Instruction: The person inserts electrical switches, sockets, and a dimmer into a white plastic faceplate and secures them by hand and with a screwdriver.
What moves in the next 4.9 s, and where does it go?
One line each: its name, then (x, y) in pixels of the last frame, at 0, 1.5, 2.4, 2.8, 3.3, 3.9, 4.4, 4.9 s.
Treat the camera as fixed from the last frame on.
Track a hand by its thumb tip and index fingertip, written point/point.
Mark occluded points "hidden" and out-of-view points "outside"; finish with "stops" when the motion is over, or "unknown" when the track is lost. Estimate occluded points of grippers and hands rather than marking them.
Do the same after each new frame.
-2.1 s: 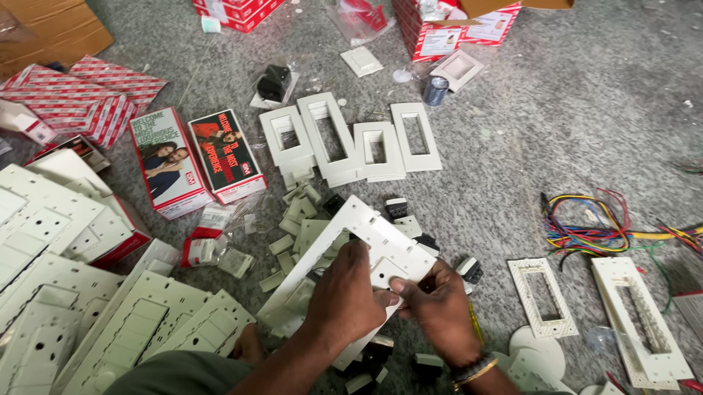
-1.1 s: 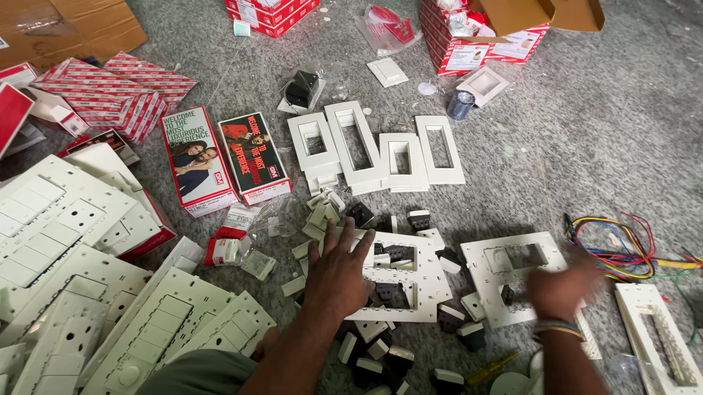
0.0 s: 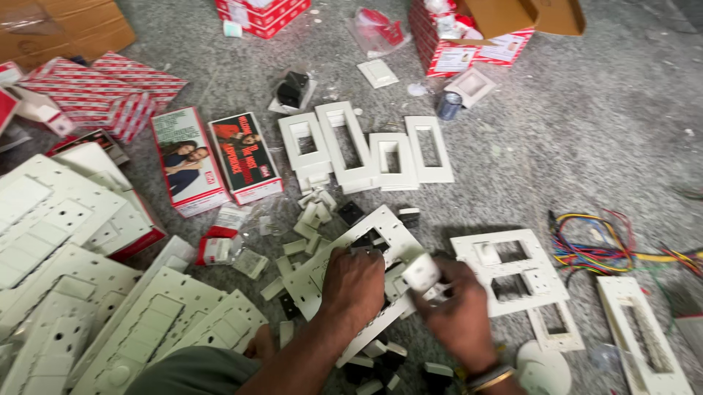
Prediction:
white faceplate with dimmer: (509, 271) (509, 271) (509, 271) (509, 271) (509, 271) (509, 271) (508, 272) (491, 241)
white faceplate with dimmer: (354, 283) (349, 284) (357, 287) (360, 279) (355, 270) (443, 230) (381, 221) (360, 212)
white socket module: (421, 272) (396, 296) (399, 302) (398, 280) (396, 277) (482, 241) (415, 222) (396, 211)
left hand: (369, 280)/(372, 274) (387, 309)/(372, 281) (390, 303)/(392, 273) (409, 309)/(374, 247) (401, 303)/(373, 246) (370, 223)/(360, 219) (352, 231)/(350, 219) (328, 223)/(330, 216)
right hand: (415, 292)/(436, 263) (420, 284)/(415, 287) (403, 292)/(413, 281) (410, 284)/(422, 260) (403, 282)/(414, 272) (508, 249)/(499, 241) (545, 290)/(558, 303) (515, 278)/(513, 274)

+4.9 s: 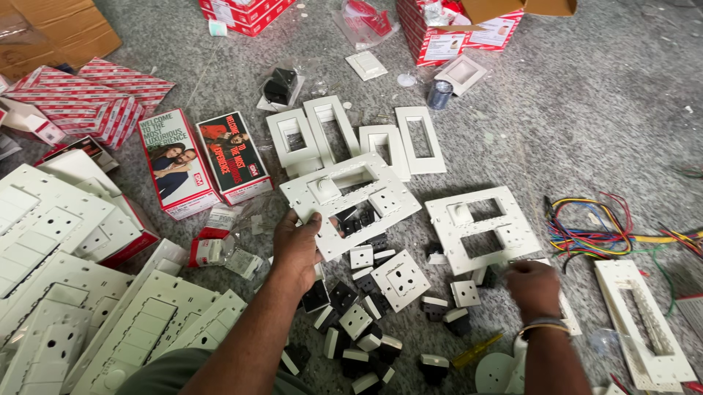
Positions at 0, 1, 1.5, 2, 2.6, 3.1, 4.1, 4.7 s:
white faceplate with dimmer: (349, 204) (339, 220) (327, 261) (370, 263) (371, 269) (373, 263) (374, 274) (396, 264)
white socket module: (386, 202) (374, 212) (356, 243) (414, 249) (412, 251) (408, 259) (403, 266) (435, 248)
white and black switch module: hidden (423, 281) (408, 282) (402, 269) (399, 269) (391, 276) (390, 284) (425, 267)
left hand: (318, 216)/(320, 210) (348, 273)/(356, 237) (326, 270)/(325, 237) (366, 269)/(369, 240) (382, 276)/(371, 257) (393, 275)/(363, 234) (389, 287)/(371, 263) (378, 240)/(356, 197)
right hand: (511, 265)/(510, 261) (419, 296)/(440, 293) (412, 295)/(411, 279) (401, 282)/(405, 265) (397, 284)/(404, 264) (398, 284)/(402, 274) (398, 289)/(399, 282) (440, 275)/(431, 262)

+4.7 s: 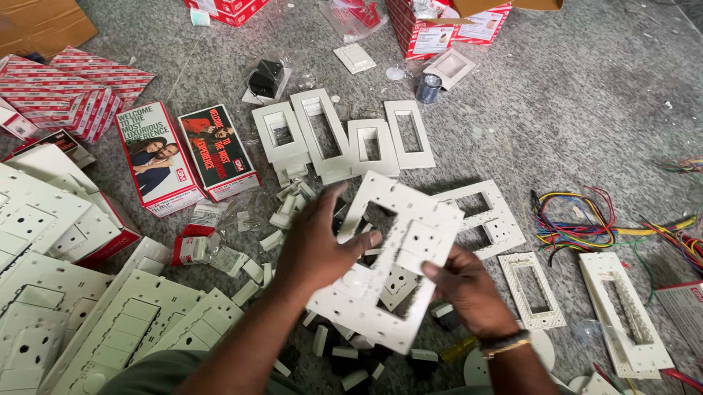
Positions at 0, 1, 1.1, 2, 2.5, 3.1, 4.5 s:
white faceplate with dimmer: (384, 258) (375, 259) (372, 258) (333, 215) (354, 231) (379, 262) (390, 248)
white socket module: (423, 241) (410, 241) (404, 240) (351, 188) (382, 211) (411, 231) (429, 234)
white and black switch module: (413, 261) hidden hidden (351, 208) (378, 230) (403, 249) (419, 258)
white and black switch module: hidden (420, 272) (416, 271) (376, 318) (428, 261) (407, 266) (412, 272)
left hand: (366, 235)/(343, 191) (367, 230)/(366, 264) (369, 229)/(366, 261) (320, 198)/(324, 217) (328, 208)/(341, 222) (352, 220)/(355, 243) (370, 230)/(375, 232)
right hand: (429, 268)/(420, 256) (412, 286)/(414, 262) (416, 288)/(415, 265) (377, 336)/(372, 307) (430, 274)/(422, 263) (405, 284)/(412, 259) (414, 274)/(413, 268)

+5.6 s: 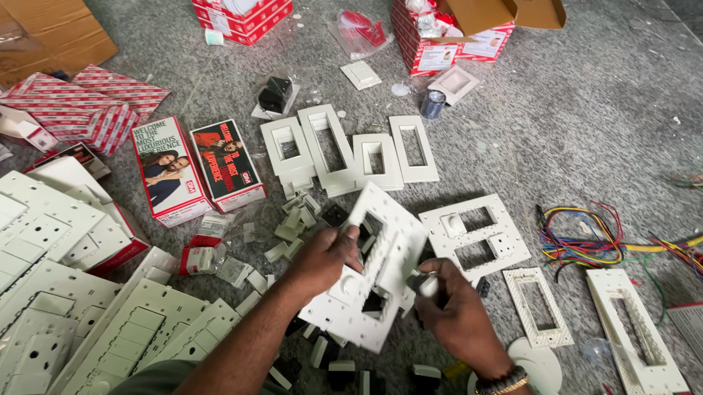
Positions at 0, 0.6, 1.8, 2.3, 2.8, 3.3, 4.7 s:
white faceplate with dimmer: (366, 267) (392, 302) (374, 243) (350, 239) (392, 303) (391, 304) (406, 270)
white socket module: (404, 244) hidden (403, 221) (376, 215) hidden hidden (450, 263)
white and black switch module: (393, 264) hidden (398, 244) (372, 236) hidden hidden (432, 280)
white and black switch module: (388, 279) hidden (394, 260) (370, 249) hidden hidden (419, 290)
white and black switch module: (426, 285) (385, 289) hidden (343, 244) (379, 293) (380, 297) (384, 250)
white and black switch module: hidden hidden hidden hidden (390, 276) (395, 273) (397, 238)
left hand: (351, 228)/(355, 254) (379, 254)/(380, 284) (370, 254)/(355, 244) (336, 216)/(345, 223) (373, 250)/(382, 265) (389, 263)/(390, 269) (337, 216)/(354, 217)
right hand: (408, 303)/(410, 279) (384, 305)/(387, 280) (414, 300)/(411, 281) (375, 382)/(374, 367) (394, 298)/(404, 293) (400, 295)/(402, 285) (485, 254)/(477, 241)

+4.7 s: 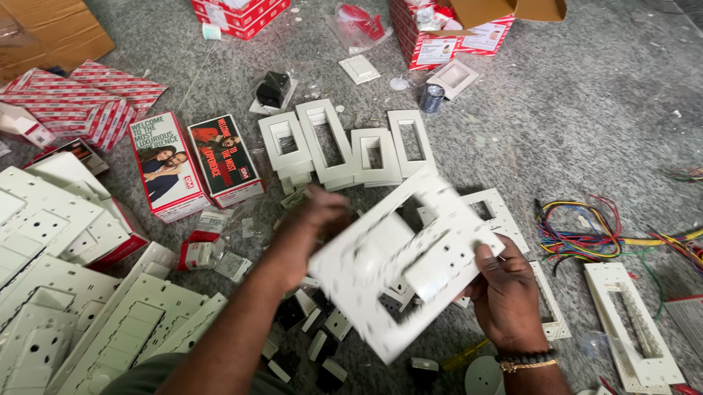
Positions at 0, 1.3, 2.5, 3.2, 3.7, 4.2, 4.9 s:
white faceplate with dimmer: (404, 261) (364, 221) (385, 243) (392, 262) (394, 263) (383, 263) (391, 267)
white socket module: (448, 255) (364, 265) (377, 286) (389, 299) (384, 302) (377, 305) (391, 299)
white and black switch module: (431, 271) (353, 244) (375, 264) (384, 278) hidden hidden (386, 279)
white and black switch module: (417, 281) (345, 229) (375, 251) (380, 263) hidden hidden (388, 262)
white and black switch module: (382, 241) (389, 204) (414, 236) (423, 250) hidden hidden (417, 250)
white and black switch module: (395, 229) (396, 217) (416, 249) (426, 263) hidden hidden (421, 263)
yellow screwdriver: (466, 353) (464, 292) (428, 260) (466, 279) (424, 287) (410, 283) (497, 293)
left hand: (336, 207)/(352, 209) (307, 197)/(345, 216) (366, 221)/(375, 236) (352, 220)/(380, 249) (370, 234)/(391, 262) (366, 234)/(381, 264) (360, 228)/(380, 254)
right hand: (484, 245)/(476, 232) (489, 288)/(476, 269) (419, 281)/(422, 275) (430, 290)/(438, 280) (404, 298)/(410, 298) (395, 297)/(401, 299) (501, 268)/(513, 241)

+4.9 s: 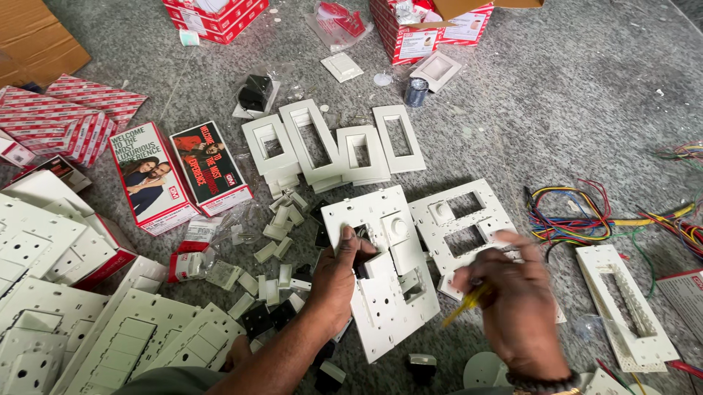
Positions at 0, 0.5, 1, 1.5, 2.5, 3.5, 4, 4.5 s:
white faceplate with dimmer: (380, 270) (384, 263) (376, 259) (382, 260) (383, 258) (505, 234) (400, 302) (373, 311)
white socket module: (382, 302) (387, 298) (377, 292) (373, 304) (371, 296) (477, 261) (414, 338) (383, 331)
white and black switch module: (376, 282) (380, 280) (368, 273) (367, 278) (368, 275) (478, 238) (392, 324) hidden
white and black switch module: (377, 264) (422, 262) (422, 265) (418, 276) (415, 278) (531, 255) (426, 300) hidden
white and black switch module: (405, 250) (411, 241) (403, 235) (409, 245) (413, 250) (529, 223) (403, 283) hidden
white and black switch module: (410, 263) (410, 256) (410, 249) (414, 261) (414, 264) (530, 239) (414, 291) hidden
white and black switch module: hidden hidden hidden hidden hidden hidden (311, 234) (403, 265)
yellow screwdriver: (469, 302) (452, 284) (454, 283) hidden hidden (557, 318) hidden hidden
left hand: (346, 232)/(369, 257) (353, 237)/(379, 254) (330, 224)/(368, 238) (331, 224)/(368, 243) (349, 229)/(375, 248) (309, 272)/(306, 258) (316, 248)/(303, 244) (417, 285)/(400, 255)
right hand: (490, 263)/(499, 236) (417, 282)/(418, 260) (413, 282)/(434, 258) (436, 266)/(443, 257) (408, 285)/(426, 278) (561, 248)/(559, 254) (433, 281)/(442, 287) (409, 272)/(401, 266)

